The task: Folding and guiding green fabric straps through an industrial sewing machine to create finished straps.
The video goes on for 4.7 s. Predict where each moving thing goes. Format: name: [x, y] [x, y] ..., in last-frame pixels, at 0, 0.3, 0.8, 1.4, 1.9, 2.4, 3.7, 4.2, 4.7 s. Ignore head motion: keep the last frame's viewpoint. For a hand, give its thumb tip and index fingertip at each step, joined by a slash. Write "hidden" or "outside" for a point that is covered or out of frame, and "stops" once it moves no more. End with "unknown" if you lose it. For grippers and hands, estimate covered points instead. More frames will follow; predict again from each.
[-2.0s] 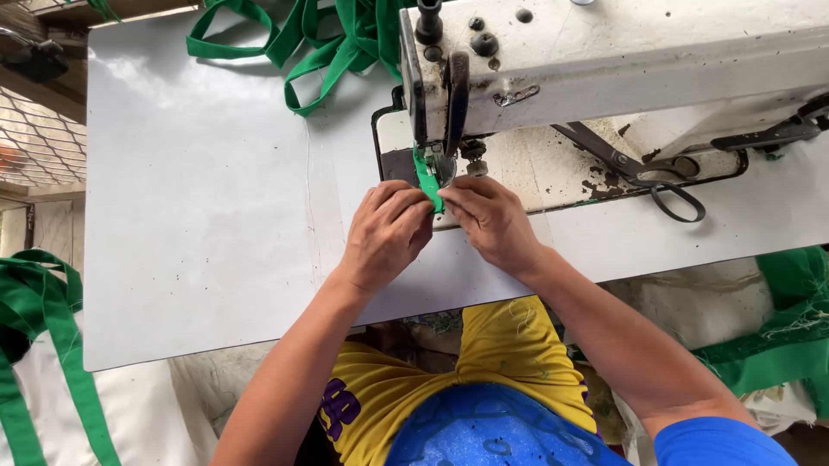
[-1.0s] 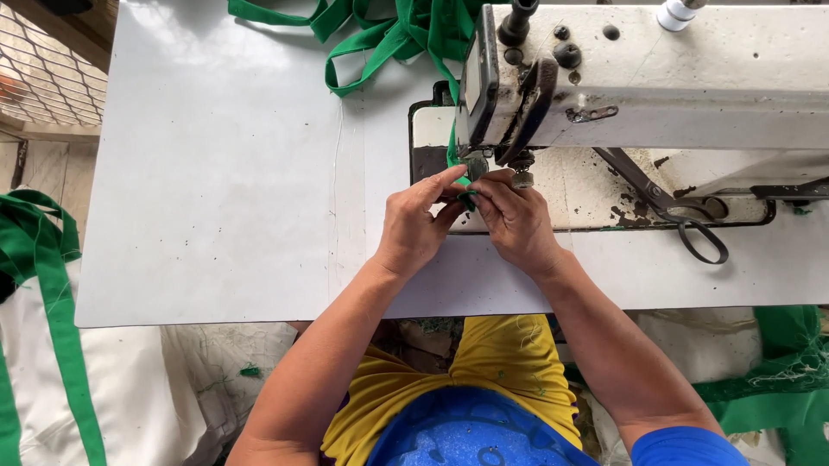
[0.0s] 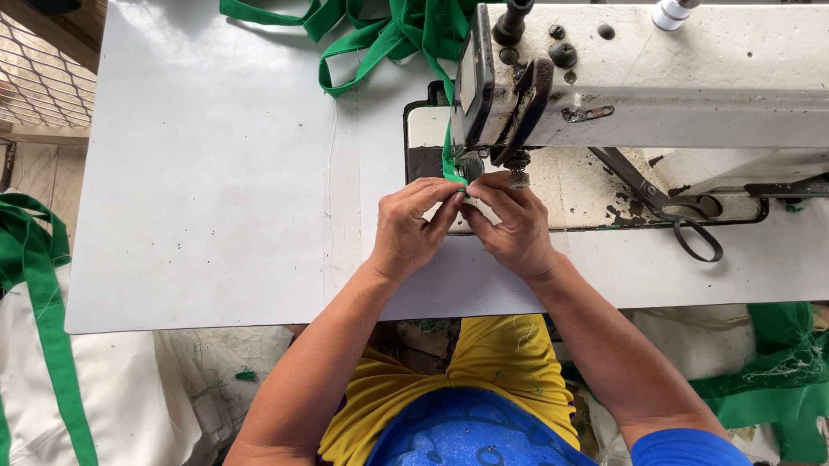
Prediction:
narrow stitched green strap: [451, 168] [451, 169] [450, 184] [448, 188] [449, 190] [449, 188] [452, 188] [453, 189] [449, 167]
left hand: [462, 193]/[467, 190] [457, 193]/[466, 193] [455, 220]/[459, 222] [454, 228]/[454, 226] [455, 244]/[458, 234] [459, 223]/[451, 206] [454, 217]/[454, 207] [445, 223]/[452, 210] [446, 183]/[460, 173]
right hand: [465, 201]/[468, 190] [472, 200]/[467, 200] [459, 224]/[468, 239] [466, 256]/[462, 226] [461, 267]/[458, 237] [459, 271]/[456, 235] [453, 258]/[456, 212] [449, 275]/[456, 217] [532, 388]/[527, 351]

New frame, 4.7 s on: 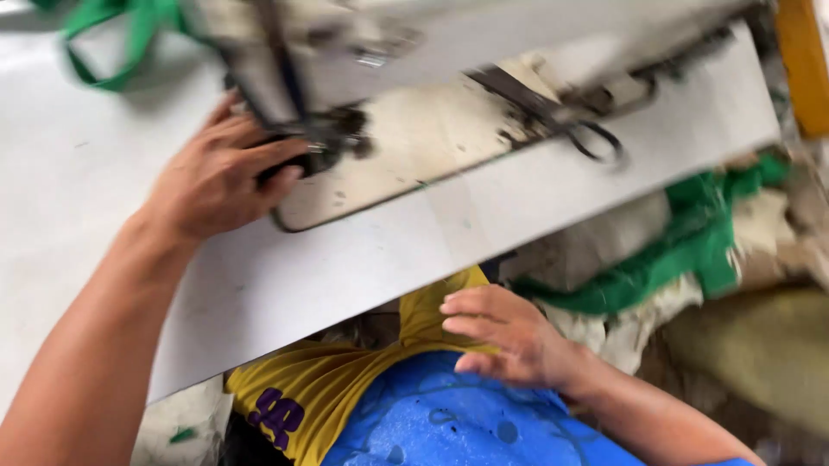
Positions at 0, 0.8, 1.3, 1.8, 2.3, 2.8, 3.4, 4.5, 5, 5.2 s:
narrow stitched green strap: [292, 139] [261, 90] stops
wide green fabric strip: hidden [657, 261] [667, 273] [611, 257] [401, 318] [507, 312] [303, 390] outside [386, 393] [391, 399]
left hand: [296, 166]/[309, 146] [240, 156]/[232, 137] [225, 142]/[216, 123] [465, 384]/[463, 332] [183, 449]/[167, 415] [357, 446]/[399, 374] [341, 464]/[340, 438] outside [358, 459]/[381, 445] [407, 417]/[418, 397]
right hand: [459, 368]/[446, 327] [615, 293]/[619, 304] [666, 300]/[656, 300] [502, 369]/[480, 330] [616, 234]/[588, 215] [503, 336]/[495, 312] [336, 401]/[311, 356] [348, 451]/[333, 432] [397, 337]/[383, 320] [434, 374]/[400, 358]

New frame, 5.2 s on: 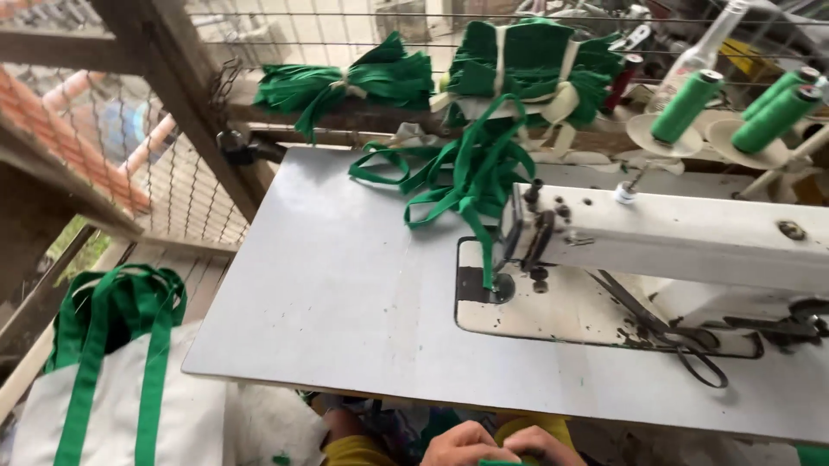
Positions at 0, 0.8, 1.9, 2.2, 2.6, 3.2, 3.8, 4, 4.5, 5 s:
wide green fabric strip: [499, 462] [514, 427] [517, 402] [521, 405] [536, 404] [552, 384] [564, 408] [572, 409] [535, 391] [534, 371]
left hand: [519, 459]/[525, 461] [506, 423]/[495, 434] [537, 405]/[532, 394] [530, 397]/[530, 381] [525, 409]/[518, 387] [550, 415]/[550, 392] [577, 434]/[559, 395] [570, 417]/[568, 393] [524, 381]/[523, 371] [532, 365]/[532, 362]
right hand: [537, 464]/[506, 451] [521, 424]/[505, 426] [540, 424]/[543, 399] [545, 408]/[542, 394] [565, 390]/[555, 384] [567, 389]/[568, 379] [580, 409]/[578, 400] [583, 408]/[577, 397] [562, 385]/[563, 377] [547, 369]/[554, 374]

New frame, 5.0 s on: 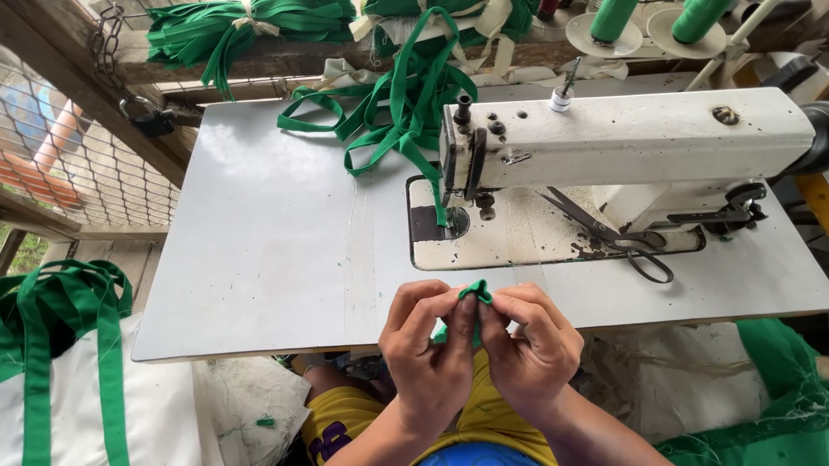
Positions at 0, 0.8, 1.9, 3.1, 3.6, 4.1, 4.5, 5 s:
wide green fabric strip: [471, 304] [459, 295] [443, 328] [424, 328] [409, 337] [416, 370] [399, 354] [398, 344]
left hand: [466, 299]/[467, 296] [458, 298]/[464, 305] [460, 341]/[432, 272] [418, 297]/[413, 295] [405, 310]/[408, 312] [397, 319]/[401, 315] [369, 305]/[371, 303] [364, 302]/[363, 298]
right hand: [486, 300]/[492, 304] [463, 298]/[469, 302] [464, 322]/[456, 317] [413, 348]/[434, 322] [414, 371]/[412, 371] [432, 371]/[433, 365] [412, 350]/[401, 339] [399, 364]/[406, 345]

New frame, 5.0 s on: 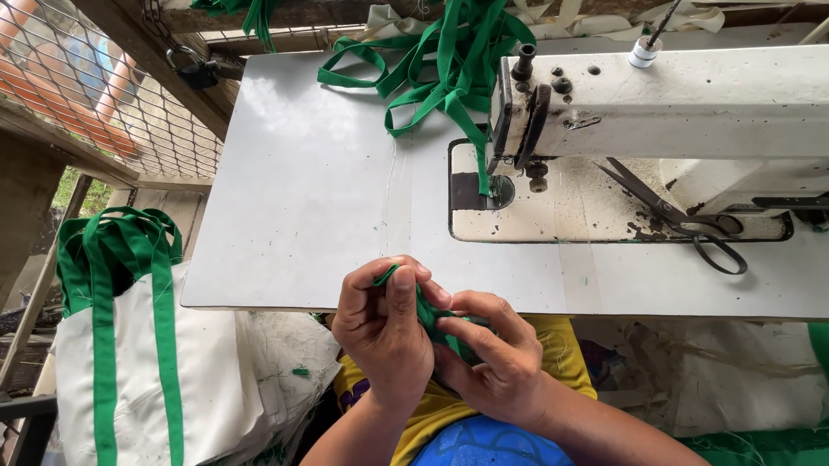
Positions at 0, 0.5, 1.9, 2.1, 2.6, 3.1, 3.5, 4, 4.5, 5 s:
wide green fabric strip: [435, 321] [441, 329] [486, 306] [495, 293] [495, 283] [493, 280] [492, 278] [498, 278] [497, 277] [492, 275]
left hand: [403, 275]/[401, 271] [410, 275]/[411, 271] [500, 250]/[491, 238] [503, 226]/[501, 216] [497, 217]/[488, 215] [493, 213]/[486, 200] [490, 207]/[487, 194] [489, 208]/[485, 193] [493, 196]/[488, 179] [485, 205]/[484, 202]
right hand: [433, 340]/[442, 322] [450, 320]/[443, 316] [501, 316]/[489, 311] [502, 280]/[492, 273] [493, 263]/[490, 257] [491, 248]/[488, 241] [489, 240]/[486, 234] [493, 235]/[491, 231] [495, 228]/[491, 225] [510, 264]/[503, 259]

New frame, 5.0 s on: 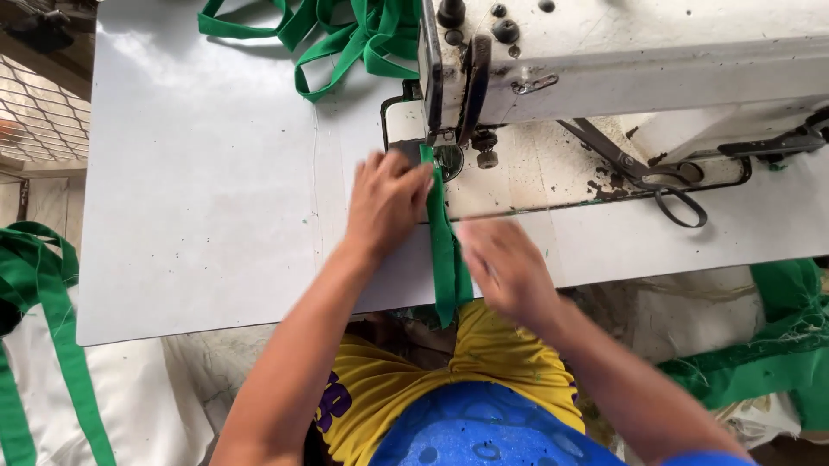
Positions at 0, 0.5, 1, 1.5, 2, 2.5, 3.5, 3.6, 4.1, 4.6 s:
wide green fabric strip: [446, 259] [451, 278] [470, 393] [468, 391] [475, 405] [471, 410] [465, 403] [464, 402] [457, 401] [461, 395]
left hand: [429, 180]/[428, 175] [458, 324]/[449, 310] [485, 443]/[484, 440] [489, 443]/[481, 445] [437, 413]/[461, 431] [467, 449]/outside outside outside outside outside
right hand: [464, 249]/[455, 243] [494, 337]/[486, 326] [499, 434]/[499, 435] [487, 431]/[494, 442] [494, 432]/[509, 447] [486, 447]/[503, 461] outside outside outside/[462, 463] outside/[464, 458]

